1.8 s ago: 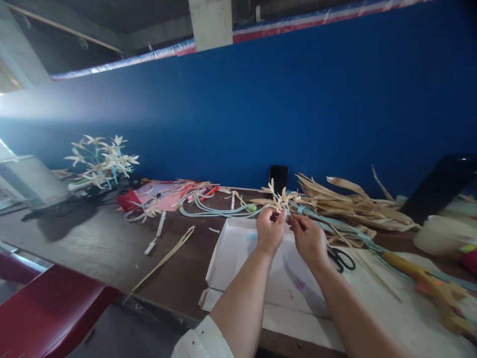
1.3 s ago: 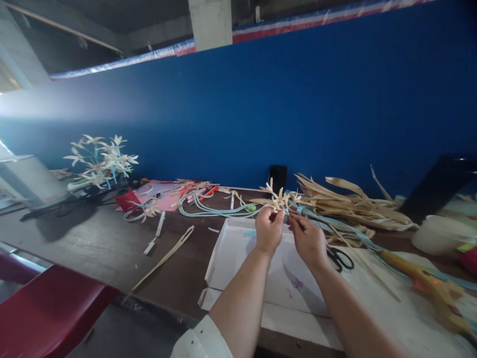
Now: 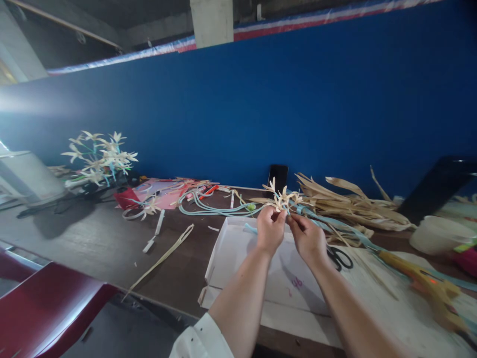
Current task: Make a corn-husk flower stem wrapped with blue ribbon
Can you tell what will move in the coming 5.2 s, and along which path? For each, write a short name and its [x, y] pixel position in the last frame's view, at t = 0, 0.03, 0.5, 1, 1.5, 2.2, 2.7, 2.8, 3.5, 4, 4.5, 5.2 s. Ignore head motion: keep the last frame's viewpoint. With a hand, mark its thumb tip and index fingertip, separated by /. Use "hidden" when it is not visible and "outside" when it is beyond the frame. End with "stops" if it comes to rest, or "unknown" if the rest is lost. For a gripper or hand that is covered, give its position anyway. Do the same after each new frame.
corn-husk flower stem with blue ribbon: [282, 199] [282, 199] [283, 199] [284, 200] [284, 199] [286, 199] [298, 197] [297, 197] [297, 198] [298, 197] [297, 197] [289, 201]
left hand: [285, 211]/[283, 216] [285, 211]/[283, 216] [286, 211]/[283, 216] [286, 212]/[285, 216] [287, 213]/[285, 216] [287, 213]/[286, 216] [290, 214]/[289, 206] [292, 215]/[291, 209] [290, 220]/[292, 218] [293, 218]/[293, 218] [295, 217]/[295, 218] [288, 217]/[292, 217]
right hand: [288, 216]/[285, 215] [288, 216]/[285, 215] [289, 216]/[286, 215] [290, 216]/[287, 215] [291, 216]/[287, 215] [291, 216]/[287, 215] [299, 213]/[297, 212] [299, 213]/[297, 211] [300, 214]/[298, 212] [301, 214]/[299, 213] [302, 215]/[300, 212] [296, 217]/[292, 213]

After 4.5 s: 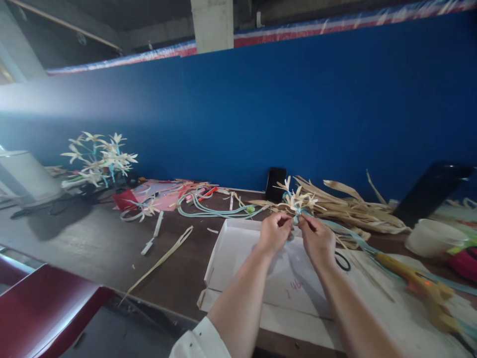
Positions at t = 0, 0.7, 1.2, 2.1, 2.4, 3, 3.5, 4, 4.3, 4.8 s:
corn-husk flower stem with blue ribbon: [296, 200] [288, 204] [287, 203] [289, 201] [290, 201] [290, 200] [289, 201] [290, 200] [283, 201] [283, 199]
left hand: [294, 219]/[294, 221] [287, 220]/[290, 220] [288, 218]/[290, 220] [290, 217]/[290, 219] [290, 217]/[291, 219] [290, 217]/[291, 218] [290, 217]/[292, 218] [292, 216]/[295, 217] [289, 214]/[291, 216] [284, 213]/[287, 212]
right hand: [301, 217]/[298, 215] [295, 220]/[291, 215] [294, 219]/[290, 215] [294, 220]/[291, 215] [295, 220]/[290, 215] [296, 217]/[291, 215] [296, 217]/[292, 215] [297, 219]/[293, 212] [295, 222]/[289, 209] [289, 223]/[287, 209]

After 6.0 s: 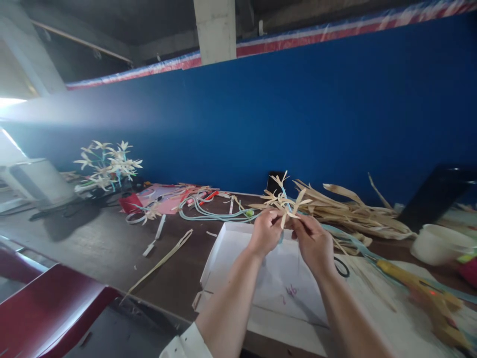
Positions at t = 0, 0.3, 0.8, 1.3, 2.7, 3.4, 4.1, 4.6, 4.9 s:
corn-husk flower stem with blue ribbon: [284, 201] [292, 200] [296, 201] [296, 201] [277, 203] [285, 203] [296, 201] stops
left hand: [286, 216]/[290, 224] [294, 216]/[296, 225] [289, 219]/[296, 219] [290, 220]/[295, 218] [284, 216]/[288, 215] [287, 220]/[288, 218] [288, 221]/[291, 220] stops
right hand: [294, 219]/[290, 213] [298, 217]/[297, 214] [296, 219]/[295, 217] [295, 219]/[295, 218] [291, 226]/[285, 211] [294, 221]/[289, 215] [294, 221]/[293, 218] [293, 221]/[292, 223] [295, 221]/[291, 221]

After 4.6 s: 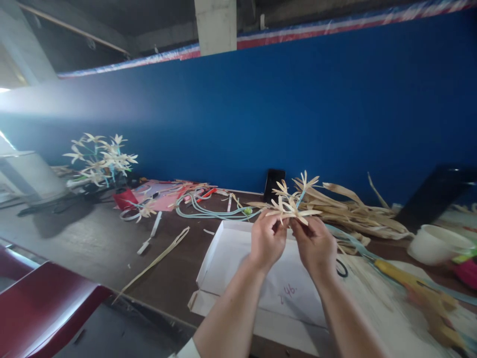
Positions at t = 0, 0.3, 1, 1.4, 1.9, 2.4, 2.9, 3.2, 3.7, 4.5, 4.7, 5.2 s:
corn-husk flower stem with blue ribbon: [293, 201] [294, 200] [299, 203] [297, 203] [292, 201] [293, 202] [285, 206] [278, 202] [287, 203] stops
left hand: [287, 220]/[291, 219] [286, 221]/[291, 221] [287, 221]/[292, 222] [278, 221]/[286, 220] [287, 219]/[291, 218] [287, 220]/[293, 223] [284, 221]/[287, 222] [280, 217]/[281, 218] [278, 219]/[283, 219] [289, 224]/[288, 226] [287, 223]/[288, 225] [282, 223]/[288, 222]
right hand: [292, 220]/[292, 222] [294, 221]/[290, 220] [295, 220]/[294, 228] [295, 221]/[296, 223] [292, 218]/[294, 215] [292, 221]/[290, 221] [288, 224]/[289, 220] [286, 227]/[282, 218] [285, 229]/[279, 220] [292, 223]/[288, 221] [291, 223]/[286, 221] [288, 223]/[284, 219]

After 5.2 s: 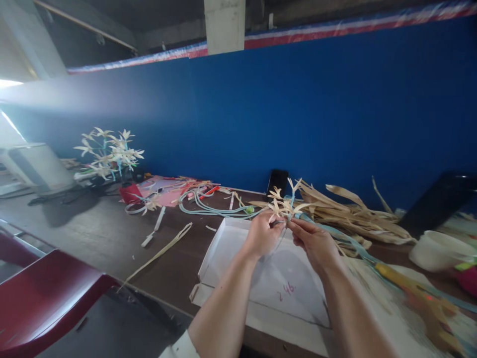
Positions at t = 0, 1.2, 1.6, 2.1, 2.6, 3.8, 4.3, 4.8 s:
corn-husk flower stem with blue ribbon: [287, 204] [297, 202] [297, 204] [298, 206] [302, 207] stops
right hand: [289, 222]/[286, 219] [291, 218]/[290, 219] [291, 219]/[292, 223] [290, 220]/[293, 230] [291, 222]/[295, 232] [296, 221]/[299, 234] [297, 224]/[302, 237] [296, 225]/[300, 238]

